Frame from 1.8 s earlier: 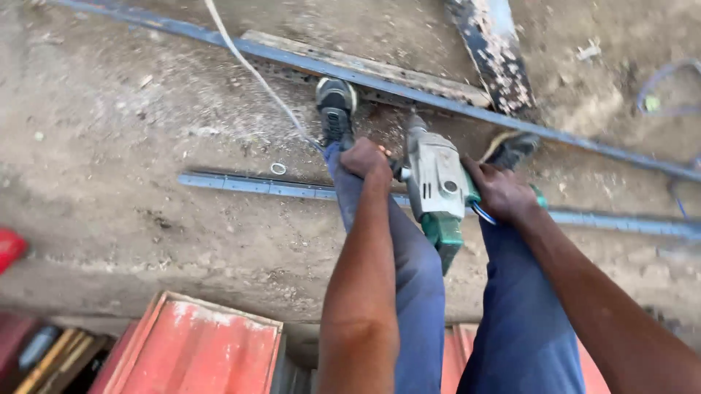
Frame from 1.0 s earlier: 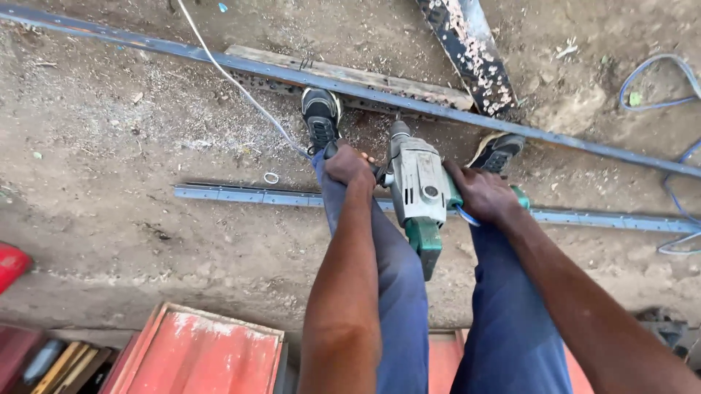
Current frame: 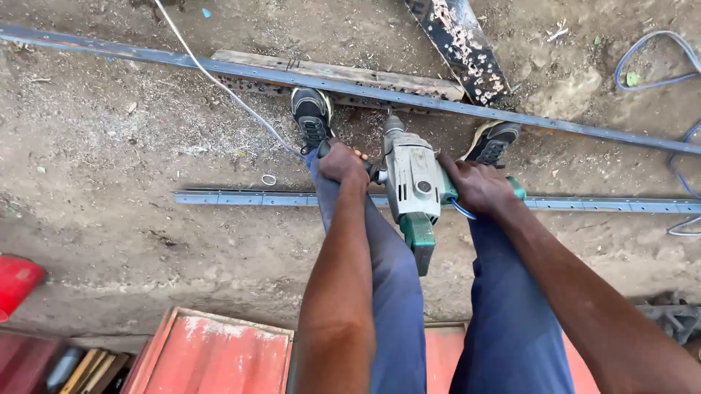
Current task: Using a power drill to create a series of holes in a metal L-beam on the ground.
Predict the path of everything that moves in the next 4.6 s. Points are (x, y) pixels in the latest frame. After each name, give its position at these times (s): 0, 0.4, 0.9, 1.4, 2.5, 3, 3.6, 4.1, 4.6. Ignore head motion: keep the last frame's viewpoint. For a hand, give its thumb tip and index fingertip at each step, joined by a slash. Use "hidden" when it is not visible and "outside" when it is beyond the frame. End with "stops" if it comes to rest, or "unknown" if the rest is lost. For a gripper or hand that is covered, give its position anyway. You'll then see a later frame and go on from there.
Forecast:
grey and green power drill: (413, 186) (411, 185) (387, 180) (412, 216) (504, 232) (479, 210) (483, 196) (466, 206) (463, 205)
left hand: (341, 174)/(336, 178) (340, 175)/(336, 180) (339, 143)/(339, 153) (344, 162)/(342, 166) (433, 186)/(431, 187) (402, 169)/(405, 173) (402, 161)/(406, 168) (390, 157)/(398, 163) (390, 159)/(390, 164)
right hand: (454, 195)/(440, 163) (453, 194)/(442, 161) (444, 148)/(432, 130) (447, 228)/(442, 185) (536, 237)/(524, 199) (514, 213)/(505, 176) (517, 206)/(507, 171) (502, 209)/(496, 175) (516, 205)/(499, 171)

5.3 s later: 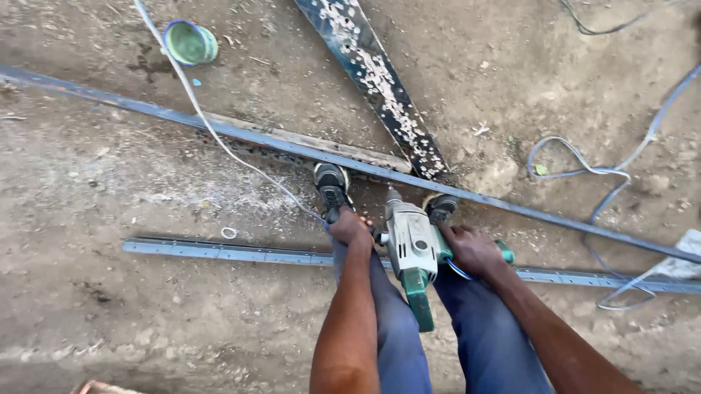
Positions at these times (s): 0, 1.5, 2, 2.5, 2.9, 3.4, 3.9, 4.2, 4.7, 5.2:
grey and green power drill: (412, 247) (428, 251) (424, 252) (416, 254) (433, 248) (434, 255) (425, 254) (422, 254) (421, 249) (426, 247)
left hand: (342, 214)/(345, 218) (355, 225)/(359, 222) (350, 221)/(355, 219) (353, 222)/(358, 223) (355, 216)/(359, 217) stops
right hand: (451, 254)/(439, 229) (454, 264)/(442, 227) (450, 269)/(439, 225) (460, 264)/(445, 227) (458, 264)/(443, 226) (453, 266)/(439, 226) (454, 269)/(441, 226) (451, 268)/(441, 228) (449, 265)/(440, 227) (447, 264)/(439, 223)

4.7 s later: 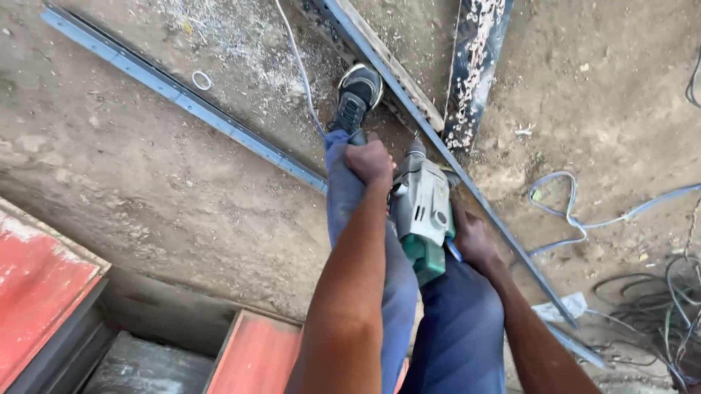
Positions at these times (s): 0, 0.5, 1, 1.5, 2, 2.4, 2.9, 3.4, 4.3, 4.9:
grey and green power drill: (423, 211) (428, 212) (424, 212) (413, 216) (424, 244) (425, 228) (415, 224) (420, 219) (426, 216) (433, 219)
left hand: (373, 137)/(377, 143) (371, 139)/(376, 142) (371, 140)/(374, 144) (366, 134)/(372, 145) (384, 160)/(382, 161) (385, 154)/(388, 157) (379, 147)/(379, 150) (376, 144)/(378, 148) (381, 148)/(384, 150) (387, 150)/(389, 155)
right hand: (439, 239)/(451, 201) (439, 237)/(453, 196) (446, 234)/(454, 197) (435, 240)/(447, 202) (443, 263)/(448, 227) (448, 251)/(450, 227) (439, 247)/(449, 215) (433, 243)/(452, 211) (445, 242)/(459, 209) (454, 244)/(466, 214)

